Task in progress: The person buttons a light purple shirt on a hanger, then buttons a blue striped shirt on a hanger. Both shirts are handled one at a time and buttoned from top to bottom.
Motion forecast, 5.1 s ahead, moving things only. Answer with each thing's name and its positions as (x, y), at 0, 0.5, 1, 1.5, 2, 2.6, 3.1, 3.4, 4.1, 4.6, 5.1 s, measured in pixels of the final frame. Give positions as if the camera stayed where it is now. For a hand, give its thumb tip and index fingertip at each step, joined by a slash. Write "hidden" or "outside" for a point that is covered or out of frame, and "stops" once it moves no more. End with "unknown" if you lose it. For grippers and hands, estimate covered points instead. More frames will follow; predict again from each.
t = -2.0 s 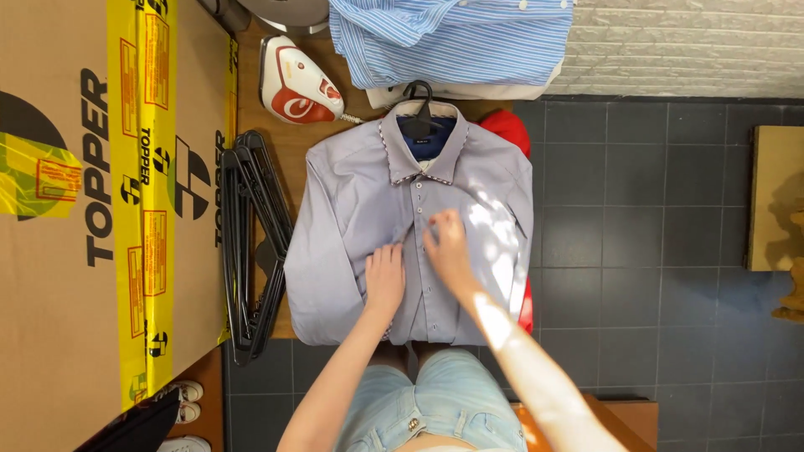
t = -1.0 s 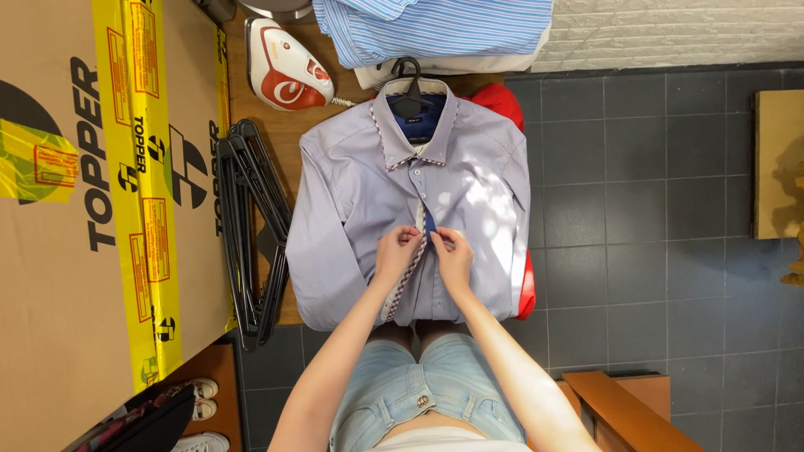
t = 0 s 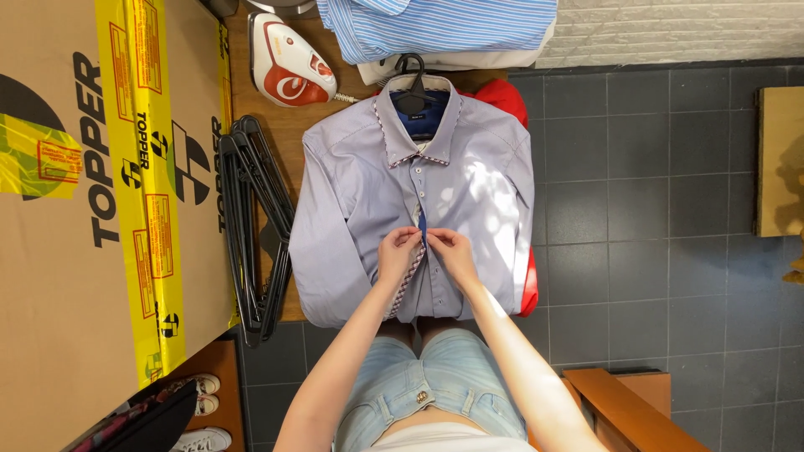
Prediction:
left hand: (421, 234)/(418, 230) (423, 230)/(416, 228) (417, 234)/(414, 229) (414, 240)/(408, 238) (407, 273)/(401, 269) (414, 283)/(408, 283) (424, 285)/(419, 284) (423, 280)/(418, 277) (418, 275)/(415, 271) stops
right hand: (424, 236)/(425, 231) (421, 237)/(424, 234) (420, 233)/(423, 234) (420, 237)/(424, 237) (428, 286)/(432, 272) (432, 276)/(433, 272) (427, 286)/(427, 281) (426, 285)/(426, 282) (422, 281)/(420, 278) (420, 275)/(421, 268) (418, 279)/(418, 276)

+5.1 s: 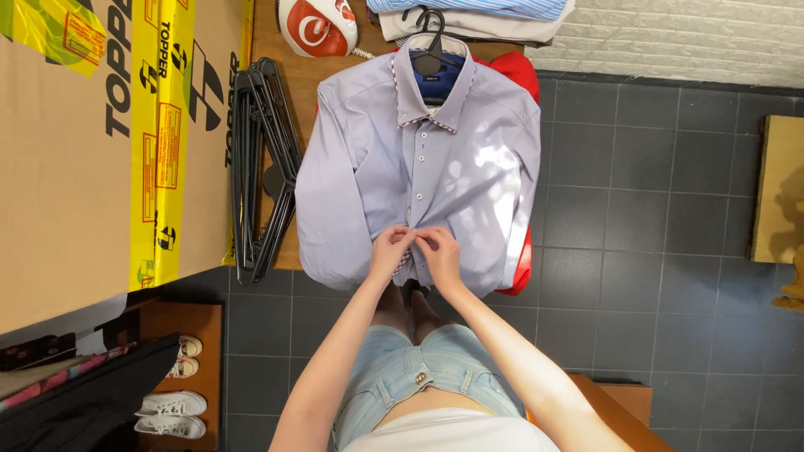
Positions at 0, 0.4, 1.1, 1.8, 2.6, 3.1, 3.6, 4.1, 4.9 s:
light purple shirt: (420, 171) (418, 172) (418, 171) (414, 178) (419, 180) stops
left hand: (419, 232)/(412, 231) (413, 231)/(408, 230) (391, 278)/(385, 266) (353, 284)/(348, 280) (400, 269)/(397, 266) (417, 287)/(410, 285) (422, 288)/(417, 285) stops
right hand: (416, 237)/(417, 234) (413, 238)/(414, 237) (413, 268)/(427, 253) (438, 279)/(441, 278) (473, 295)/(469, 286) (443, 293)/(445, 287) (421, 290)/(424, 285) (419, 292)/(422, 287) (423, 285)/(429, 280)

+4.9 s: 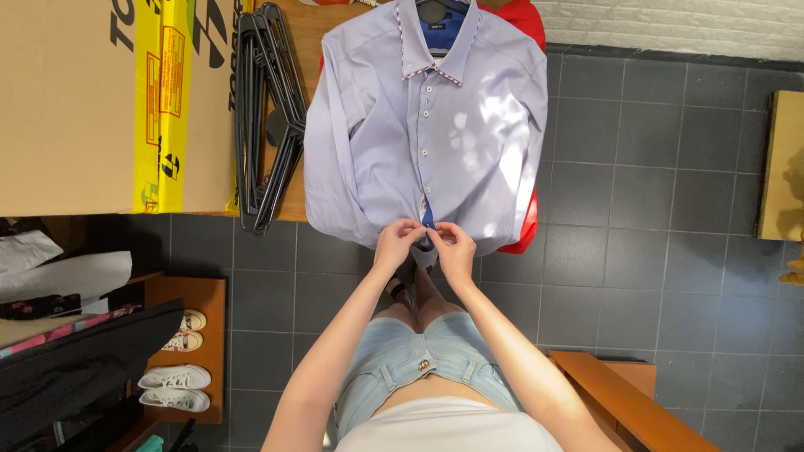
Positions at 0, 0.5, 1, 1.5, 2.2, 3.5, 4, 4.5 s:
left hand: (426, 231)/(422, 228) (420, 224)/(418, 222) (415, 218)/(413, 218) (411, 219)/(410, 219) (408, 216)/(408, 217) (424, 210)/(420, 205) (412, 242)/(405, 230) (397, 249)/(394, 241)
right hand: (428, 231)/(434, 227) (426, 227)/(422, 225) (413, 228)/(417, 222) (415, 225)/(414, 222) (411, 222)/(412, 219) (417, 229)/(427, 213) (432, 229)/(426, 223) (441, 245)/(440, 230)

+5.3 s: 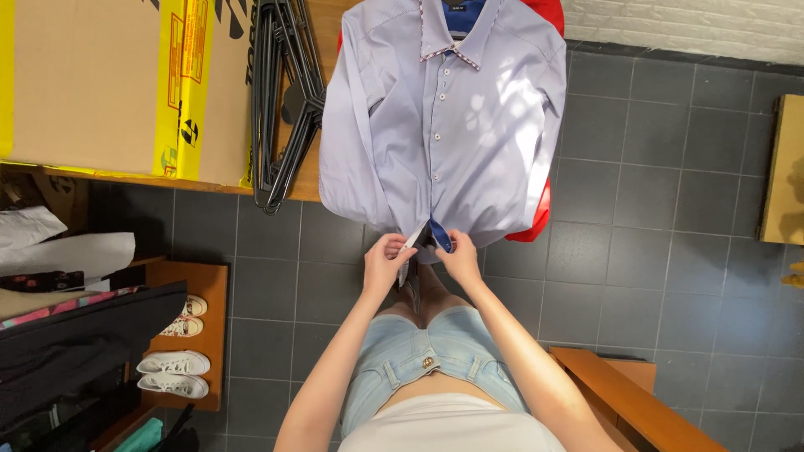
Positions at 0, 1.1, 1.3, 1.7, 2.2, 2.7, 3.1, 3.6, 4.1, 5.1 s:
left hand: (417, 251)/(405, 241) (422, 254)/(418, 251) (421, 253)/(416, 248) (421, 252)/(418, 247) (418, 249)/(416, 245) (418, 246)/(417, 240) (418, 243)/(419, 236) (427, 243)/(423, 239) (416, 240)/(417, 235) (415, 235)/(415, 231)
right hand: (439, 252)/(442, 241) (422, 251)/(426, 245) (425, 252)/(431, 246) (418, 253)/(424, 248) (423, 251)/(425, 244) (421, 245)/(420, 240) (420, 247)/(421, 242) (423, 247)/(423, 241) (416, 247)/(418, 241) (414, 245)/(419, 240)

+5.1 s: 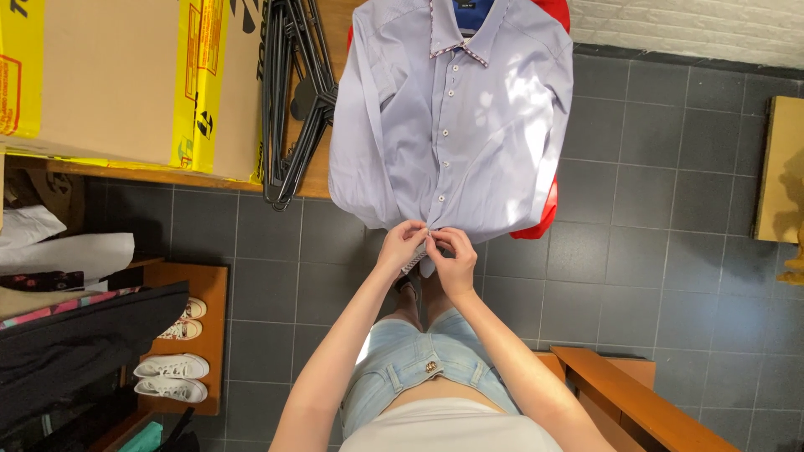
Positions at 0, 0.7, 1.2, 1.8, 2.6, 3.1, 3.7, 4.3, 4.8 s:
left hand: (426, 230)/(426, 226) (427, 228)/(427, 225) (431, 226)/(435, 228) (428, 223)/(428, 223) (438, 269)/(426, 247) (421, 269)/(411, 266) (436, 292)/(430, 284) (441, 294)/(438, 288) (436, 290)/(438, 281)
right hand: (428, 238)/(433, 233) (435, 227)/(436, 230) (436, 232)/(433, 229) (433, 226)/(437, 223) (431, 254)/(432, 247) (449, 261)/(455, 247) (447, 280)/(449, 274) (439, 291)/(439, 289) (435, 284)/(436, 278)

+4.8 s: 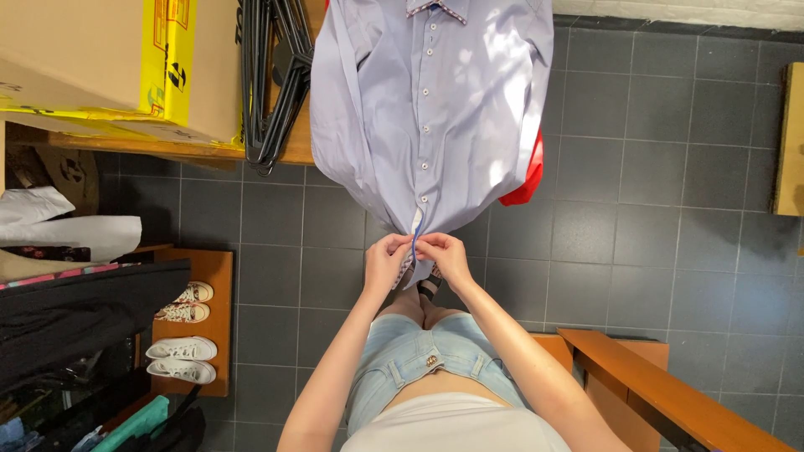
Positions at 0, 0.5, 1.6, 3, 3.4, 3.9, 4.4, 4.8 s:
left hand: (414, 246)/(416, 237) (413, 238)/(410, 234) (419, 231)/(417, 223) (355, 182)/(353, 178) unknown
right hand: (414, 242)/(416, 237) (417, 244)/(418, 238) (423, 230)/(426, 229) (476, 17)/(478, 16) outside outside outside outside

